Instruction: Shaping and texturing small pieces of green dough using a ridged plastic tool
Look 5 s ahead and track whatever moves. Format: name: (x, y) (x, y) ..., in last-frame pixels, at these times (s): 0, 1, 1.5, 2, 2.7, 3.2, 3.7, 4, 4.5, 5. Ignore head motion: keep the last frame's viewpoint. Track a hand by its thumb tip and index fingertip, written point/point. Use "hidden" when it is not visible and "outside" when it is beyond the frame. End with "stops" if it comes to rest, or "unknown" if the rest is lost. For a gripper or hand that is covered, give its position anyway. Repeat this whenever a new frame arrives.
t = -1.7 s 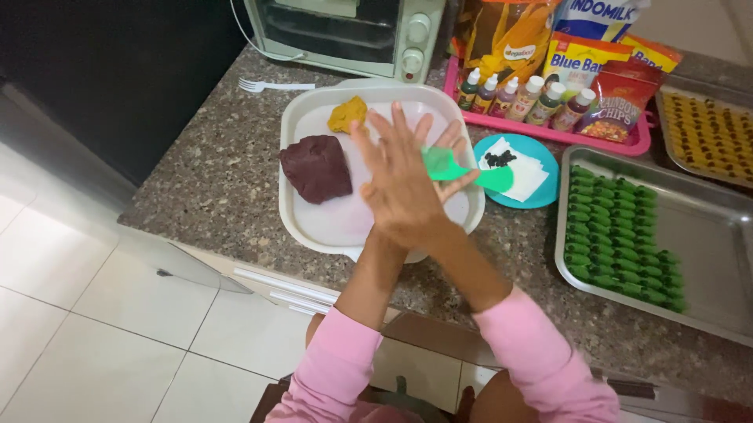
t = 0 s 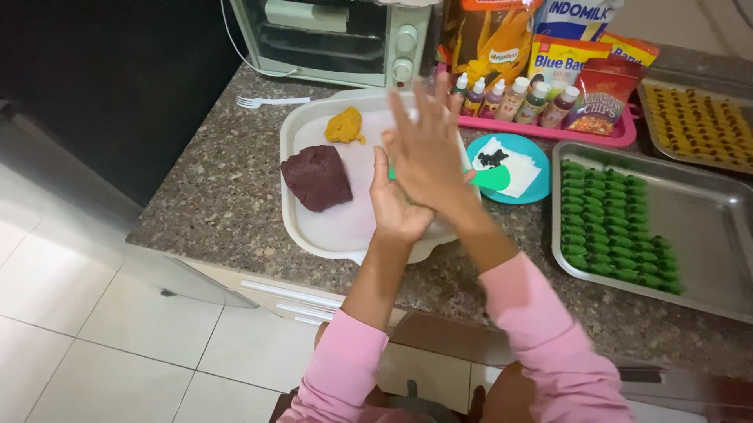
green plastic comb: (461, 177) (463, 182) (450, 173) (447, 174) (451, 180) (440, 177) (441, 181) (438, 176) (447, 179) (444, 179)
small green dough piece: hidden hidden (410, 204) hidden hidden (415, 167) (417, 162) (418, 160) (423, 163) hidden
left hand: (379, 143)/(420, 122) (373, 134)/(422, 114) (365, 143)/(422, 127) (366, 140)/(421, 126) (373, 138)/(434, 123) (388, 148)/(436, 135) (395, 148)/(432, 129) (386, 146)/(427, 130) (385, 147)/(423, 144) (385, 142)/(432, 129)
right hand: (384, 131)/(390, 88) (378, 140)/(389, 91) (408, 118)/(403, 82) (403, 149)/(424, 109) (401, 119)/(414, 85) (422, 90)/(427, 63) (413, 87)/(420, 60) (424, 146)/(445, 84) (419, 168)/(423, 123) (415, 125)/(420, 88)

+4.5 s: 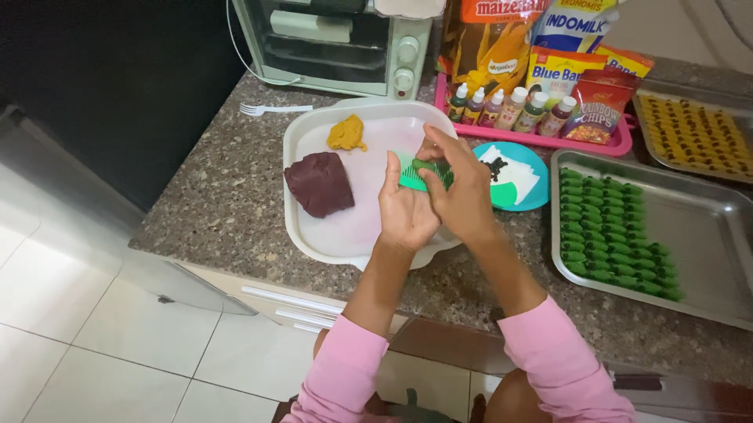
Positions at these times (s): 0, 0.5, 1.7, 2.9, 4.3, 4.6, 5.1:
small green dough piece: (424, 166) hidden (416, 166) (433, 170) (405, 167) stops
left hand: (386, 150)/(424, 147) (386, 145)/(433, 132) (393, 152)/(423, 134) (412, 151)/(451, 145) (383, 159)/(405, 136) (385, 159)/(408, 135) (389, 157)/(414, 134)
right hand: (420, 171)/(424, 126) (416, 129)/(421, 93) (448, 200)/(453, 194) (428, 179)/(440, 157) (504, 182)/(491, 178) (499, 184)/(490, 182) (500, 187)/(505, 186)

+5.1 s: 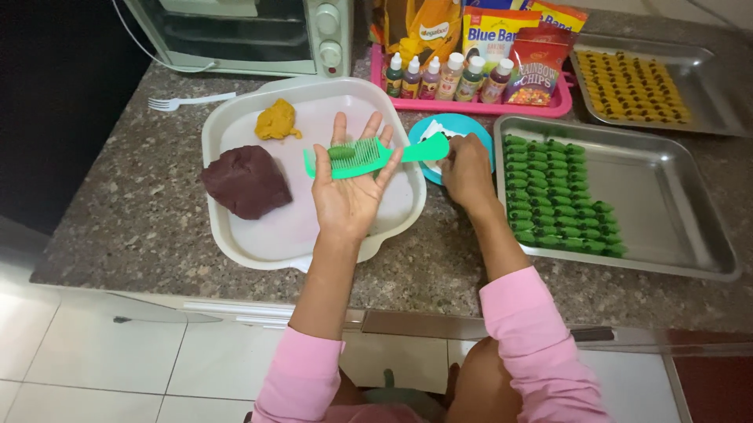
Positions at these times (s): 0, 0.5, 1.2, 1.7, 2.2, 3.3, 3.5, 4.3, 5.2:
green plastic comb: (376, 159) (393, 165) (394, 168) (375, 158) (368, 154) (397, 178) (401, 177) (405, 176) (403, 171)
small green dough piece: (341, 152) (368, 152) (375, 155) (342, 149) (335, 150) (392, 159) (388, 162) (386, 160) (596, 170)
left hand: (316, 143)/(340, 114) (350, 138)/(378, 117) (354, 129)/(387, 136) (324, 139)/(347, 114) (312, 142)/(333, 113) (376, 140)/(407, 142) (375, 136)/(405, 135) (364, 139)/(402, 132) (350, 137)/(398, 125)
right hand: (445, 160)/(450, 159) (391, 148)/(397, 146) (366, 156)/(369, 148) (462, 122)/(457, 116) (443, 158)/(445, 155) (389, 156)/(384, 149) (380, 164)/(379, 149) (384, 165)/(385, 149) (585, 172)/(592, 158)

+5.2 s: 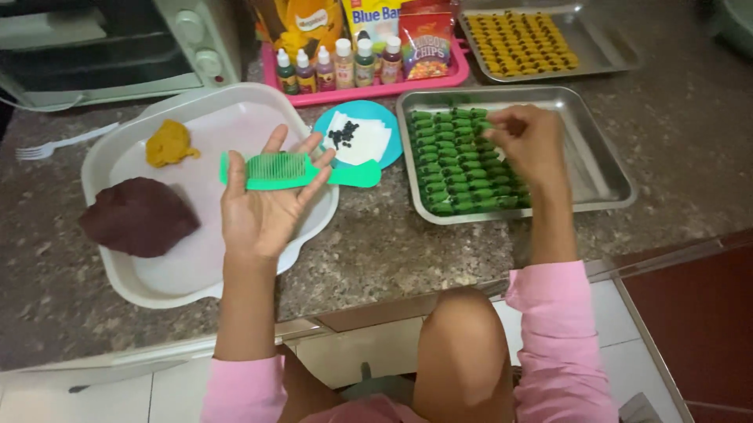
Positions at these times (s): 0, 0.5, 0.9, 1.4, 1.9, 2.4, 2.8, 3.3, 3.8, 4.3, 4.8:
green plastic comb: (301, 173) (301, 171) (301, 171) (275, 163) (247, 163) stops
small green dough piece: (489, 132) (513, 152) stops
left hand: (232, 150)/(284, 128) (234, 151)/(285, 128) (233, 150)/(283, 126) (204, 160)/(240, 124) (177, 179)/(194, 135) (184, 174)/(202, 131) (184, 172)/(202, 129) (185, 172)/(202, 129) (184, 173)/(201, 130) (185, 173)/(201, 132) (184, 178)/(198, 135)
right hand: (485, 135)/(487, 121) (524, 154)/(518, 146) (516, 153)/(510, 146) (523, 127)/(518, 119) (323, 187)/(310, 180) (300, 178)/(289, 161) (305, 177)/(290, 168) (314, 186)/(304, 180) (316, 187)/(298, 186) (316, 190)/(297, 203) (307, 209)/(300, 204)

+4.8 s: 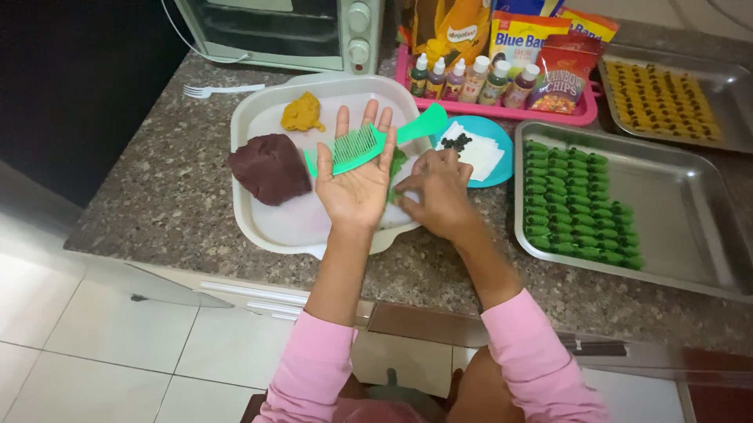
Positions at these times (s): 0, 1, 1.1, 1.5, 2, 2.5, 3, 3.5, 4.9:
green plastic comb: (378, 142) (377, 141) (379, 141) (379, 139) (379, 142) (380, 140) (379, 141) (386, 141) (395, 149)
small green dough piece: (397, 197) (373, 189) (369, 187) (356, 179) (360, 181) (358, 179) (358, 179) (360, 183) (365, 197)
left hand: (320, 143)/(342, 109) (326, 136)/(345, 108) (327, 136)/(346, 109) (327, 135)/(346, 108) (328, 138)/(346, 111) (327, 138)/(344, 110) (327, 137)/(345, 110) (335, 136)/(359, 106) (345, 132)/(373, 102)
right hand: (404, 202)/(399, 196) (343, 216)/(350, 180) (342, 219)/(351, 182) (407, 176)/(397, 180) (412, 178)/(401, 153) (413, 190)/(393, 184) (413, 188)/(393, 176) (385, 203)/(361, 182) (361, 194)/(359, 190)

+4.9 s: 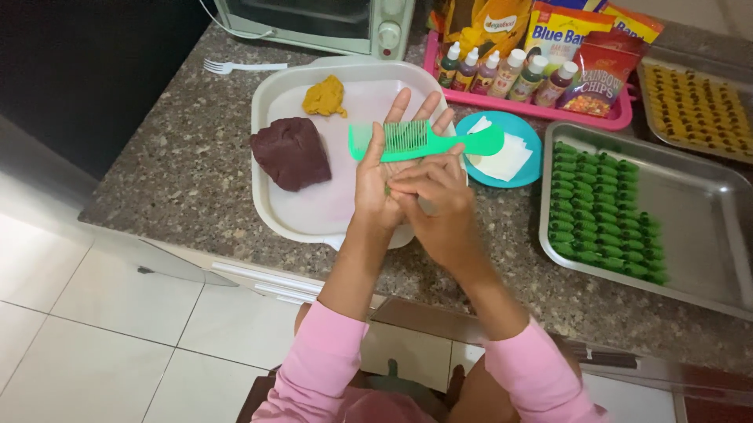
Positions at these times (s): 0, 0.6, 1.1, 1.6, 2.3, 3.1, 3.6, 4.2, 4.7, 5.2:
green plastic comb: (425, 142) (437, 139) (423, 142) (422, 143) (408, 138) (407, 136) (406, 134) (418, 138) (421, 141) (437, 150)
small green dough piece: (392, 190) hidden hidden (396, 176) (386, 173) (384, 173) (383, 173) (386, 181) (395, 180) hidden
left hand: (375, 121)/(406, 91) (394, 115)/(387, 82) (365, 125)/(402, 93) (366, 122)/(410, 104) (347, 126)/(381, 95) (347, 128)/(379, 97) (346, 126)/(377, 95) (359, 122)/(397, 91) (373, 121)/(415, 100) (352, 127)/(401, 91)
right hand: (390, 188)/(389, 183) (376, 196)/(349, 118) (379, 149)/(377, 94) (416, 95)/(410, 40) (425, 202)/(416, 194) (439, 191)/(421, 190) (444, 197)/(418, 199) (393, 180)/(389, 174) (414, 125)/(410, 72) (320, 150)/(312, 96)

